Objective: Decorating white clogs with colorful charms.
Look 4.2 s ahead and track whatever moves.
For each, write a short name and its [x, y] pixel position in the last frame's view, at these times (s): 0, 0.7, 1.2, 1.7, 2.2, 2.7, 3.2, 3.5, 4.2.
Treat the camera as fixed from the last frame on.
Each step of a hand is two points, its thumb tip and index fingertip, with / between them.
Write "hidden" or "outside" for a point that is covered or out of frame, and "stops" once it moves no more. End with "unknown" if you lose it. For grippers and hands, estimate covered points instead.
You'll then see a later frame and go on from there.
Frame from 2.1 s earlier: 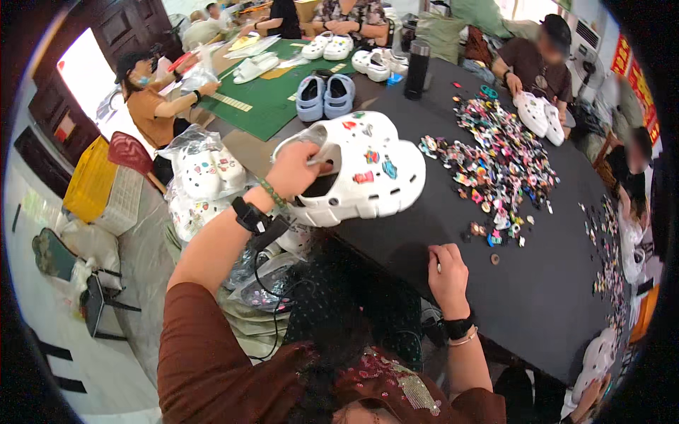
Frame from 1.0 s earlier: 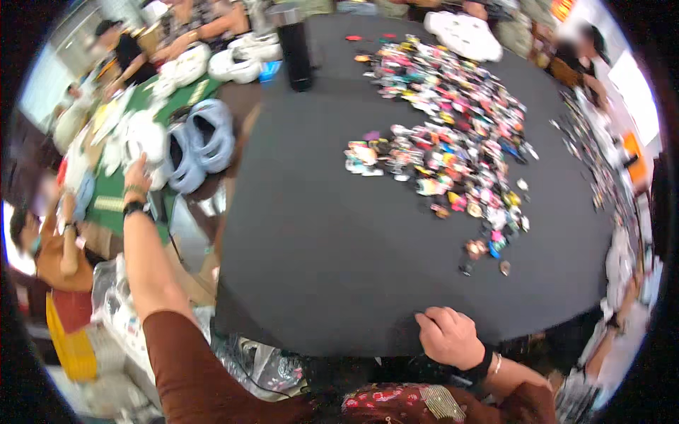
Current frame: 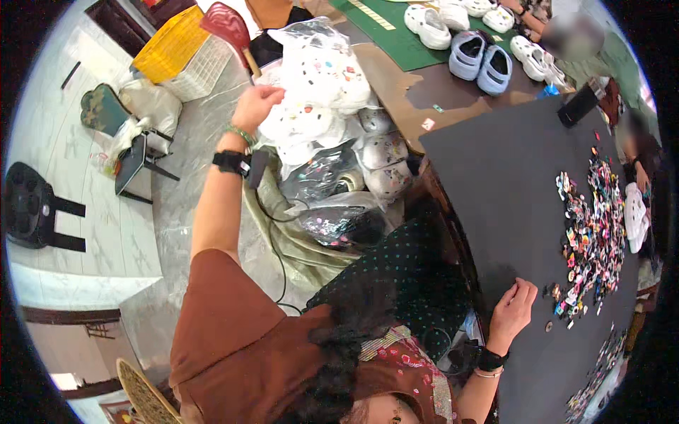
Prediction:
bagged pair of white clogs: [324, 69] [341, 66] [335, 78] [459, 128] [522, 233] stops
bagged pair of white clogs: [300, 125] [300, 125] [300, 125] [300, 125] [300, 125] [300, 125] [300, 105] [308, 106] [418, 148]
left hand: [284, 94]/[285, 93] [331, 71]/[319, 78] [324, 96]/[309, 85] [376, 121]/[392, 111] [502, 244]/[502, 244] [340, 103]/[320, 89] [314, 103]/[296, 93] [312, 109]/[303, 102] [332, 124]/[331, 116]
right hand: [515, 286]/[518, 280] [519, 290]/[521, 284] [517, 291]/[520, 285] [524, 288]/[526, 282] [544, 307]/[549, 300] [548, 313]/[553, 305] [548, 317]/[551, 310] [546, 319]/[549, 311] [584, 266]/[597, 254]

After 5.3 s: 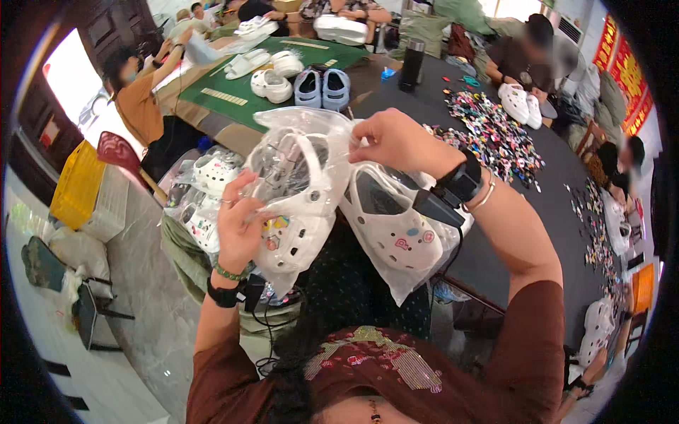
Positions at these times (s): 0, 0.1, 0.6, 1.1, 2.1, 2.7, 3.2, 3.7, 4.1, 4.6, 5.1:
bagged pair of white clogs: [398, 223] [397, 223] [529, 240] [577, 221] [579, 231] [581, 241] stops
bagged pair of white clogs: [295, 196] [295, 190] [454, 135] [571, 172] [587, 199] [596, 208] stops
bagged pair of white clogs: hidden hidden hidden hidden [223, 186] [221, 184] [222, 177] [220, 180] [201, 187] [238, 163] [404, 163]
left hand: [261, 215]/[260, 211] [257, 217]/[257, 211] [324, 193]/[307, 138] [278, 193]/[281, 174] [235, 239]/[233, 231] [215, 195]/[210, 196] [203, 177]/[207, 194] [202, 184]/[207, 190] [176, 202]/[179, 200] [183, 203]/[186, 196] [355, 178]/[370, 169]
right hand: [353, 165]/[353, 145] [355, 158]/[362, 145] [542, 66]/[537, 71] [615, 158]/[619, 164] [590, 200]/[591, 191] [380, 203]/[379, 195] [377, 208]/[376, 198] [377, 209]/[376, 200] [373, 206]/[372, 198] [382, 200]/[381, 195] [457, 205]/[460, 198]

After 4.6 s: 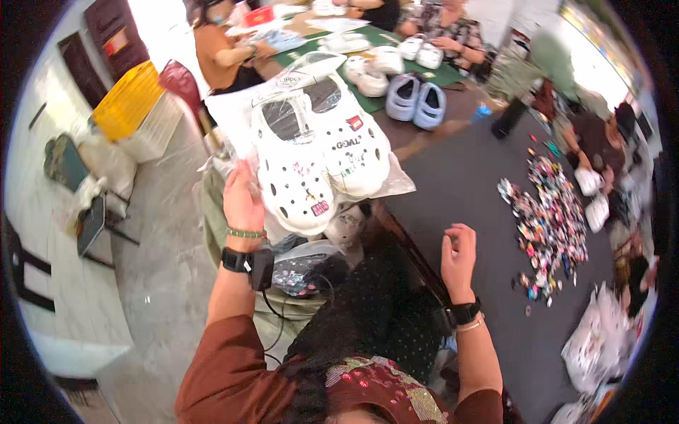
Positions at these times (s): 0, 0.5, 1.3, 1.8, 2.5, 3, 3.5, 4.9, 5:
bagged pair of white clogs: [316, 143] [480, 211] [491, 223] [491, 223] [491, 223] [493, 222] [523, 234] stops
bagged pair of white clogs: [251, 180] [251, 180] [251, 180] [262, 180] [288, 220] [278, 197] [436, 202] [441, 209] [437, 209]
left hand: [240, 163]/[246, 156] [433, 208]/[448, 204] [302, 182]/[304, 179] [277, 183]/[259, 169] [272, 213]/[266, 214] [235, 202]/[233, 205] [412, 183]/[407, 183] [272, 174]/[260, 151] [272, 176]/[261, 154]
right hand: [447, 239]/[448, 234] [510, 271]/[514, 266] [444, 250]/[441, 241] [445, 245]/[442, 235] [444, 246]/[443, 235] [447, 244]/[449, 230] [484, 243]/[488, 232] [469, 274]/[475, 261] [469, 275]/[476, 262]

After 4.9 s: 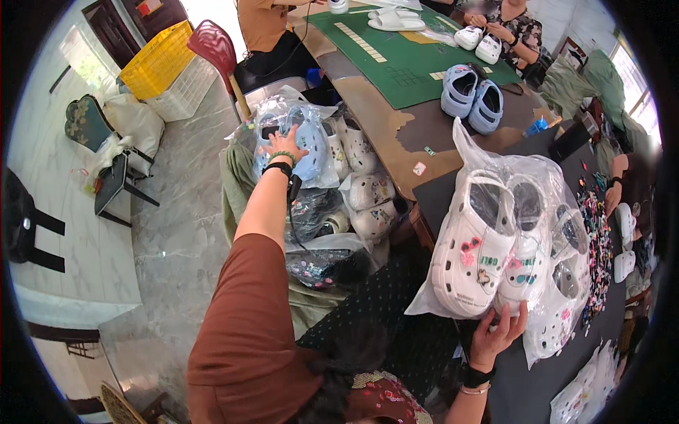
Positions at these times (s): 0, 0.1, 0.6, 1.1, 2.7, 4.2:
bagged pair of white clogs: [490, 242] [486, 241] [486, 243] [485, 236] [483, 224] [483, 224]
pair of blue clogs with charms: [295, 146] [290, 143] [292, 151] [284, 161] [567, 323] [560, 328]
clear plastic bag: [294, 138] [290, 136] [292, 143] [284, 154] [554, 330] [566, 323]
left hand: [305, 153]/[294, 126] [304, 155]/[295, 129] [308, 156]/[298, 130] [285, 168]/[279, 160] [568, 292]/[569, 299] [598, 222]/[576, 219]
right hand: [496, 311]/[508, 304] [496, 312]/[508, 305] [496, 315]/[507, 308] [494, 308]/[505, 300] [587, 351]/[595, 330] [560, 371]/[574, 364]

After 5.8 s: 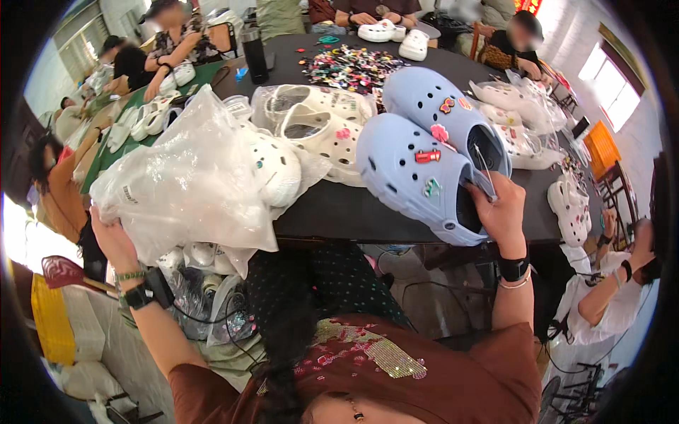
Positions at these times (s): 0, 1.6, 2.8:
pair of blue clogs with charms: [433, 154] [436, 186] [440, 186]
clear plastic bag: [186, 185] [107, 122] [123, 121]
left hand: [106, 212]/[97, 198] [97, 118]/[85, 120] [127, 125]/[136, 62]
right hand: [474, 187]/[480, 178] [467, 211]/[479, 206] [458, 212]/[474, 211]

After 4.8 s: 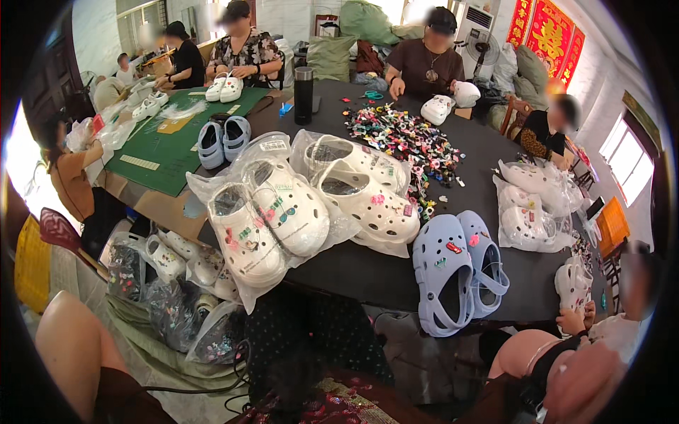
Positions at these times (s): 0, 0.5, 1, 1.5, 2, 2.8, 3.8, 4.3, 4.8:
bagged pair of white clogs: [267, 217] [267, 217] [267, 217] [263, 216] [254, 199] stops
pair of blue clogs with charms: [458, 270] [458, 270] [458, 270] [453, 268] [435, 266] [390, 234] [371, 249] stops

